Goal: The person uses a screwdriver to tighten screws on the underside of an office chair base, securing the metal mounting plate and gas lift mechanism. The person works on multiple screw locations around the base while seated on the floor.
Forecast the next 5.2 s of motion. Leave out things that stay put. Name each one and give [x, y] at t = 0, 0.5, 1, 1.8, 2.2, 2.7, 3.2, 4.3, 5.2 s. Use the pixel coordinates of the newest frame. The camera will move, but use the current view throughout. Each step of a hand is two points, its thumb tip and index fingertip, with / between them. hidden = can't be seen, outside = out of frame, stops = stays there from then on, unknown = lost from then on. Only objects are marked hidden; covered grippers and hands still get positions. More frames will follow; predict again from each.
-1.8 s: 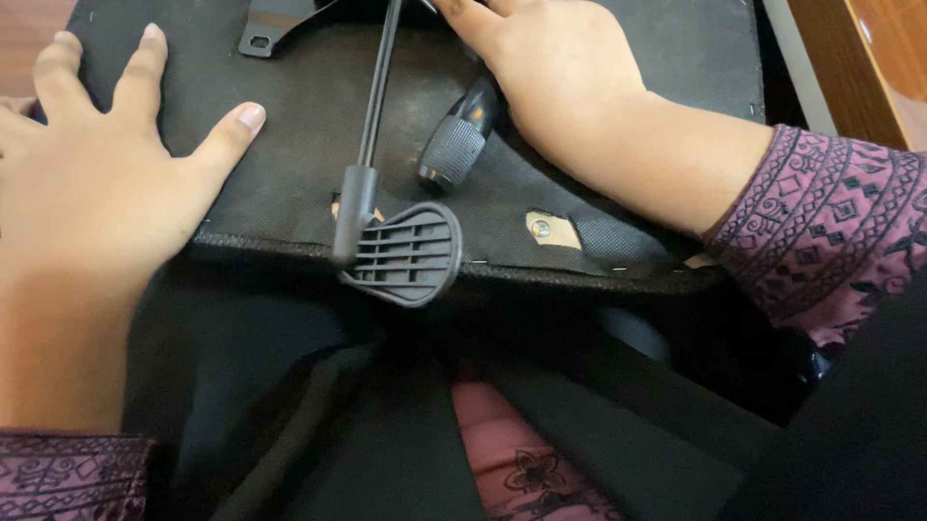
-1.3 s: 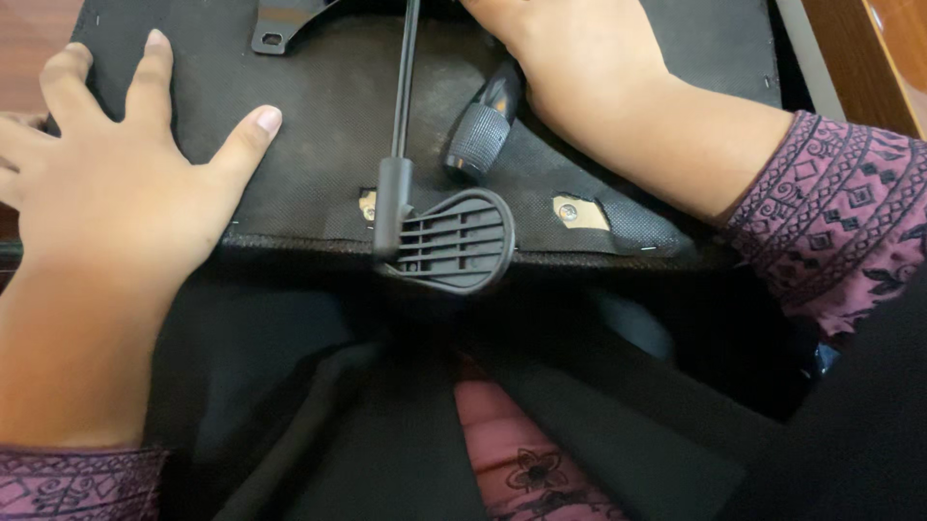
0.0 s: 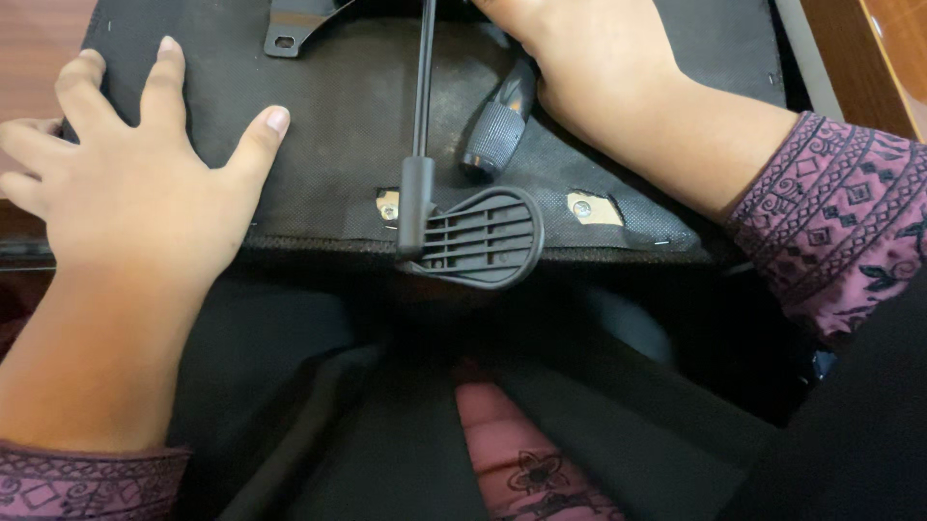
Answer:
black-handled screwdriver: [517, 87] [517, 87] [517, 87] [521, 38] outside outside outside [510, 17] outside
left hand: [262, 125]/[152, 57] [252, 121]/[145, 51] [241, 111]/[134, 43] [386, 62]/outside outside outside outside outside outside
right hand: [542, 39]/[480, 0] [539, 47]/outside [535, 40]/outside [508, 9]/outside outside/[520, 8] [470, 1]/[536, 42] [476, 28]/[517, 57] [470, 57]/[488, 73] outside

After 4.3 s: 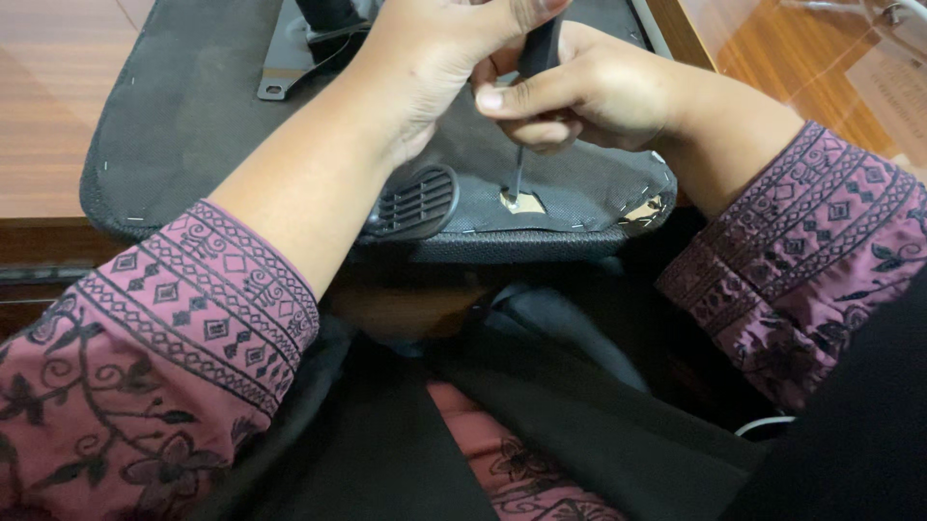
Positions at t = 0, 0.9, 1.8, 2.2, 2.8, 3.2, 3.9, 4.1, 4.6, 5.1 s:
black-handled screwdriver: [533, 72] [515, 57] outside [499, 0] [470, 66] [501, 32] outside [565, 66] [503, 100] [522, 89]
left hand: [536, 2]/[540, 33] outside/[506, 1] [268, 23]/[261, 5] [351, 88]/[347, 70] [369, 90]/[353, 52] [337, 70]/[321, 44] [343, 80]/[336, 65] [343, 80]/[336, 63] stops
right hand: [489, 103]/[499, 117] [510, 26]/[499, 33] outside outside [454, 83]/[477, 47] [507, 22]/outside outside outside/[578, 36] [501, 70]/[531, 107] [530, 93]/[520, 37]

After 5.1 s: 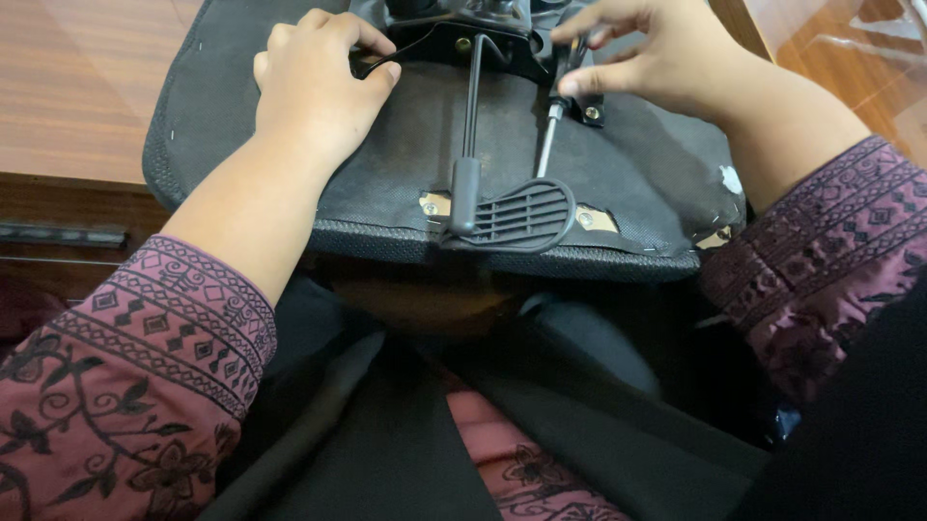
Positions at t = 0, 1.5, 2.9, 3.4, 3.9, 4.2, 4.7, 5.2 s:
black-handled screwdriver: [562, 90] [516, 152] stops
long metal screw: hidden hidden hidden hidden hidden hidden [576, 12] [427, 66]
small metal screw: hidden hidden hidden hidden hidden hidden [601, 47] [536, 53]
left hand: [392, 72]/[384, 55] [450, 143]/[457, 118] [453, 146]/[467, 134] [455, 147]/[466, 137] [449, 146]/[462, 138] [449, 139]/[456, 134] [453, 119]/[448, 113] [380, 64]/[360, 21]
right hand: [565, 95]/[560, 40] [569, 30]/[575, 12] [486, 8]/outside [514, 23]/[502, 8] [552, 32]/[548, 24] [544, 25]/[543, 14] [589, 6]/outside [435, 69]/[437, 46]

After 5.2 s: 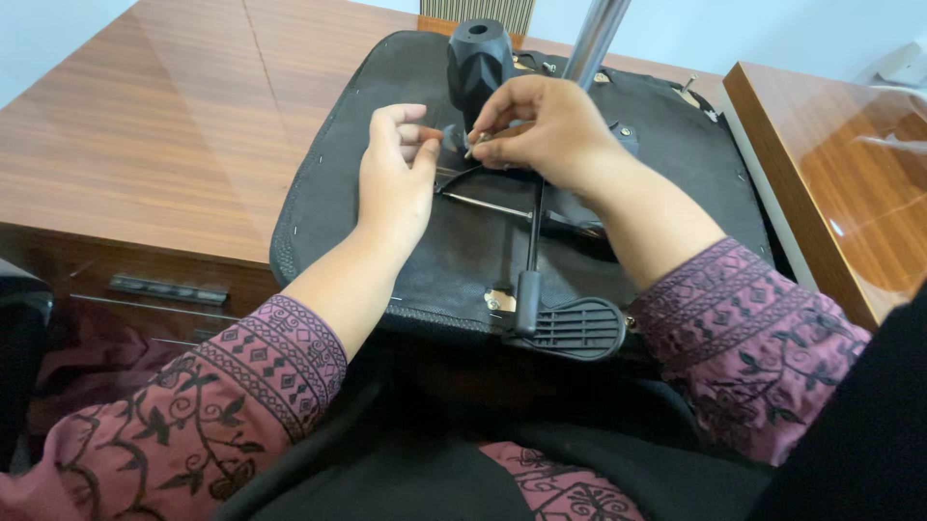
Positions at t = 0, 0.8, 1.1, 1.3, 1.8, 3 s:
long metal screw: [474, 146] [442, 165] [440, 161] [437, 164] [444, 163] [447, 167]
small metal screw: [565, 133] [467, 143] [544, 114] [547, 115] [536, 133] hidden
left hand: [435, 141]/[421, 109] [415, 156]/[416, 118] [437, 165]/[437, 143] [447, 167]/[449, 150] [458, 175]/[458, 162] [468, 172]/[464, 157]
right hand: [480, 148]/[482, 131] [478, 142]/[465, 131] [552, 122]/[562, 112] [547, 123]/[562, 112] [538, 138]/[541, 129] [539, 142]/[567, 130]

